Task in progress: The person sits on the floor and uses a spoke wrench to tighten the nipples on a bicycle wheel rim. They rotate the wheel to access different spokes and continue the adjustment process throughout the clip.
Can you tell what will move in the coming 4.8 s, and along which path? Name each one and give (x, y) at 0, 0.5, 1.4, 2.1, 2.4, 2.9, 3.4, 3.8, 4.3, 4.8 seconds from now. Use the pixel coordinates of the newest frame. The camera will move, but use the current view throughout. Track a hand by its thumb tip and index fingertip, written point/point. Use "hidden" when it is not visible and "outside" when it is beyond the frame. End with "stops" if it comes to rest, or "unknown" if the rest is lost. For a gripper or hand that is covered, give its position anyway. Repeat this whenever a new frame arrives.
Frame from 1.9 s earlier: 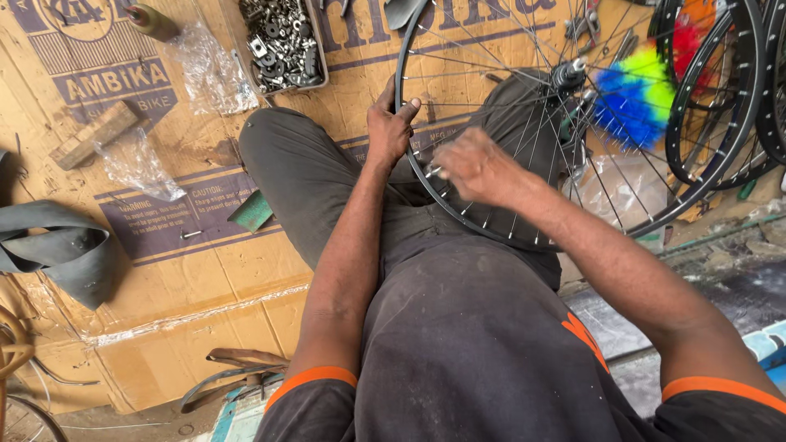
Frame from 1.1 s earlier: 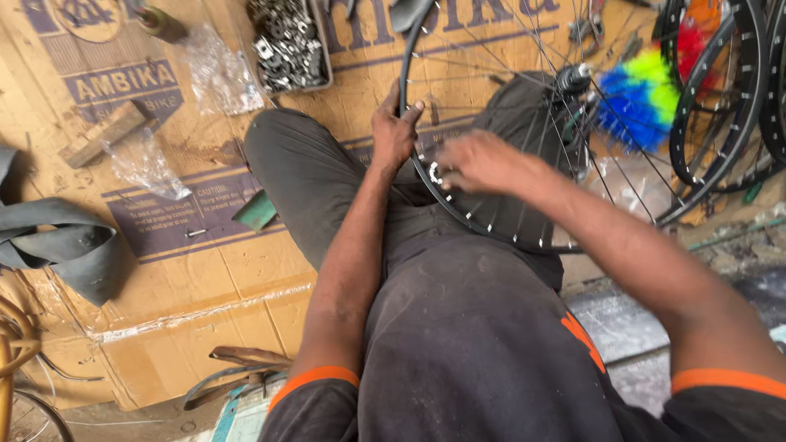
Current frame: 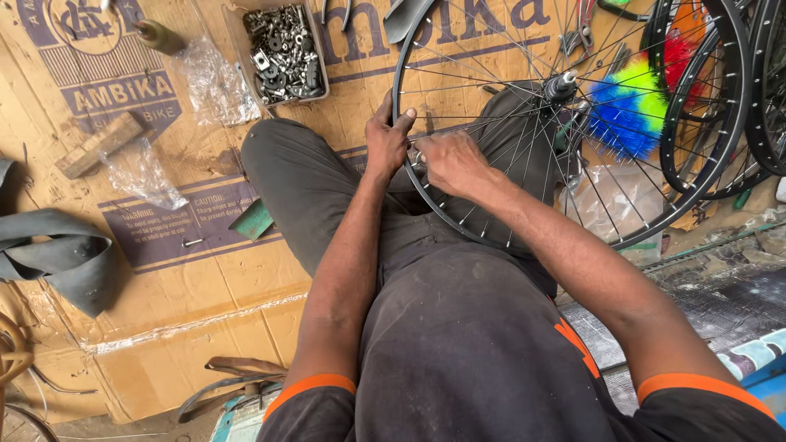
small metal spoke wrench: (418, 157) (420, 159) (433, 151) (438, 157) (420, 160) (421, 165) (417, 165) (418, 162) (439, 144) (409, 139)
left hand: (413, 109)/(403, 86) (413, 108)/(400, 85) (410, 106)/(400, 88) (413, 110)/(403, 93) (413, 109)/(402, 91) (391, 107)/(396, 97) (393, 104)/(394, 92) stops
right hand: (434, 154)/(426, 146) (422, 169)/(418, 153) (440, 154)/(436, 144) (444, 160)/(439, 150) (421, 161)/(416, 151) (428, 178)/(425, 165) (423, 180)/(421, 164) (425, 176)/(416, 154) (438, 150)/(440, 139) (413, 138)/(415, 133)

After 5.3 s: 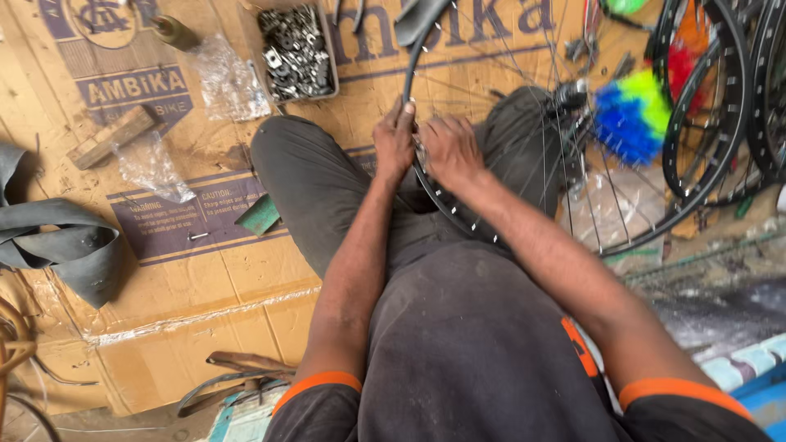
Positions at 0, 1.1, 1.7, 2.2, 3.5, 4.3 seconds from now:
small metal spoke wrench: (420, 150) (429, 165) (422, 129) (433, 153) (426, 156) (424, 156)
left hand: (410, 106)/(404, 95) (423, 114)/(410, 88) (412, 102)/(409, 92) (398, 105)/(404, 94) (404, 113)/(408, 98) (410, 112)/(411, 99)
right hand: (426, 142)/(424, 138) (429, 171)/(421, 156) (428, 143)/(426, 131) (435, 156)/(432, 142) (439, 158)/(429, 142) (438, 155)/(434, 150)

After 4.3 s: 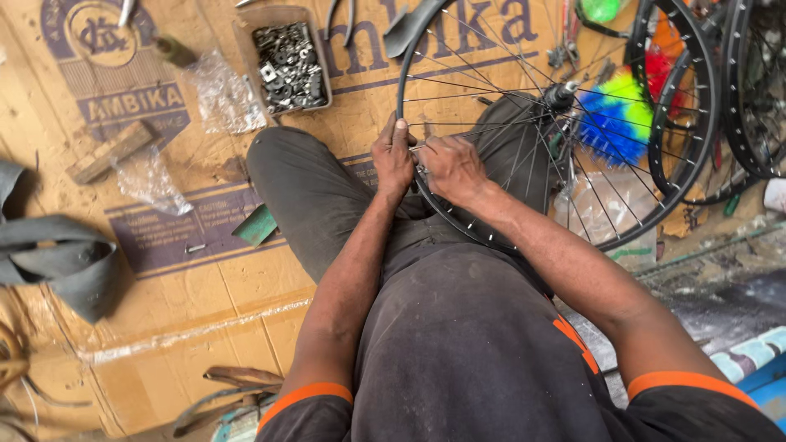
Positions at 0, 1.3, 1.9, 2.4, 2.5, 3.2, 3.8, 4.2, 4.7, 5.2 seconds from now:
small metal spoke wrench: (419, 160) (433, 163) (417, 148) (418, 144) (417, 145) (416, 150) (449, 167) (426, 147) (411, 151) (409, 150)
right hand: (432, 159)/(428, 154) (433, 161)/(436, 153) (420, 138)/(425, 140) (425, 143)/(424, 133) (417, 143)/(419, 140) (428, 147)/(432, 136) (461, 166)/(458, 158) (433, 152)/(428, 144) (420, 161)/(424, 157) (423, 158)/(423, 158)

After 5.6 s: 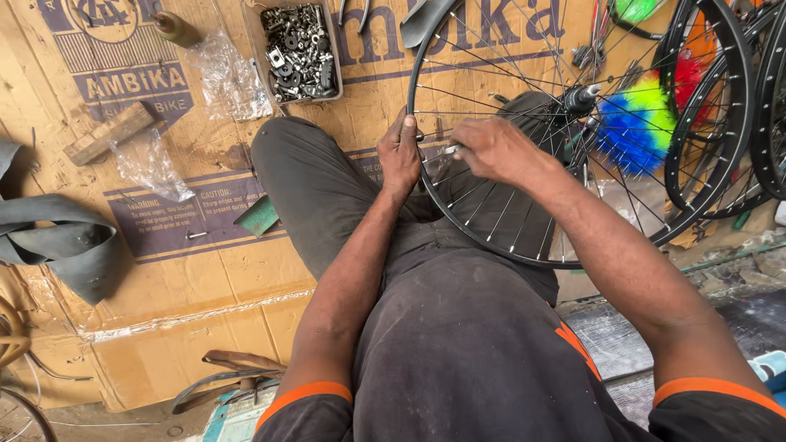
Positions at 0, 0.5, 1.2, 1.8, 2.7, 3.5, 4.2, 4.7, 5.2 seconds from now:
black spoked bicycle wheel: (578, 102) (582, 92) (575, 100) (609, 111) (514, 99) (537, 96) (541, 93) (537, 98) (550, 93)
small metal spoke wrench: (452, 150) (425, 144) (422, 127) (443, 120) (417, 149) (400, 156) (413, 153) (419, 153) (403, 157)
left hand: (410, 113)/(407, 100) (406, 108)/(404, 98) (402, 111)/(401, 95) (408, 103)/(390, 66) (371, 127)/(362, 105) (384, 118)/(374, 98) (370, 107)/(383, 102) (378, 121)/(379, 108) (389, 118)/(390, 107)
right hand: (461, 153)/(459, 141) (436, 148)/(437, 138) (427, 137)/(434, 126) (461, 121)/(457, 114) (422, 155)/(423, 154) (413, 168)/(404, 156) (425, 155)/(421, 149) (433, 157)/(428, 147) (409, 153)/(414, 157)

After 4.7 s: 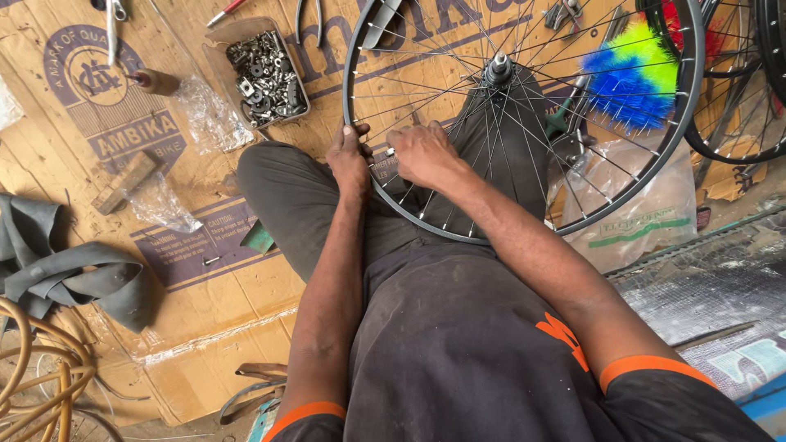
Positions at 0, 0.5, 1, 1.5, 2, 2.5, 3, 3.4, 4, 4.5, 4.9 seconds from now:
black spoked bicycle wheel: (506, 74) (515, 67) (519, 69) (521, 64) stops
small metal spoke wrench: (391, 152) (378, 158) (384, 154) (418, 135) (387, 149) (396, 123) (389, 149) (393, 150) (390, 151) (395, 153) (389, 149)
left hand: (347, 127)/(349, 113) (355, 122)/(358, 111) (357, 119)/(359, 107) (356, 113)/(373, 114) (356, 112)/(362, 99) (362, 116)/(363, 103) (367, 115)/(372, 107) (364, 114)/(364, 99) stops
right hand: (405, 154)/(399, 145) (382, 154)/(390, 155) (398, 161)/(394, 144) (418, 150)/(414, 137) (398, 154)/(394, 142) (405, 119)/(404, 113) (394, 148)/(395, 142) (398, 167)/(394, 147) (399, 161)/(398, 139) (400, 164)/(408, 144) (391, 152)/(394, 142)

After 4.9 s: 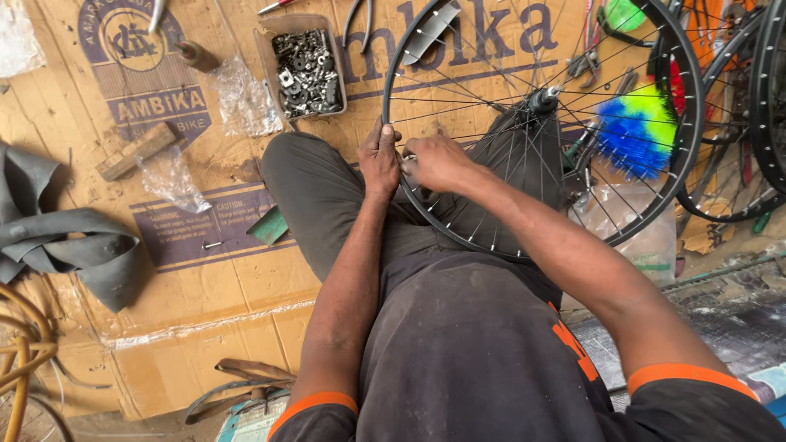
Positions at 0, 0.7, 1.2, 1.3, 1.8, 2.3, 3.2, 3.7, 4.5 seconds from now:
black spoked bicycle wheel: (542, 102) (542, 103) (537, 109) (537, 114) (546, 104) (534, 107) (507, 112) (525, 116) (555, 108)
small metal spoke wrench: (409, 161) (410, 144) (406, 171) (403, 170) (408, 169) (426, 173) (370, 132) (378, 125) (443, 140)
left hand: (388, 125)/(387, 112) (389, 128)/(388, 116) (386, 132)/(394, 137) (386, 129)/(392, 125) (385, 130)/(389, 123) (380, 126)/(380, 119) (351, 123)/(366, 135) (360, 118)/(366, 120) (430, 134)/(420, 110)
right hand: (411, 164)/(414, 155) (421, 144)/(418, 136) (422, 178)/(418, 169) (419, 174)/(412, 164) (413, 185)/(413, 168) (428, 178)/(429, 170) (380, 137)/(379, 130) (394, 130)/(389, 124) (451, 139)/(454, 138)

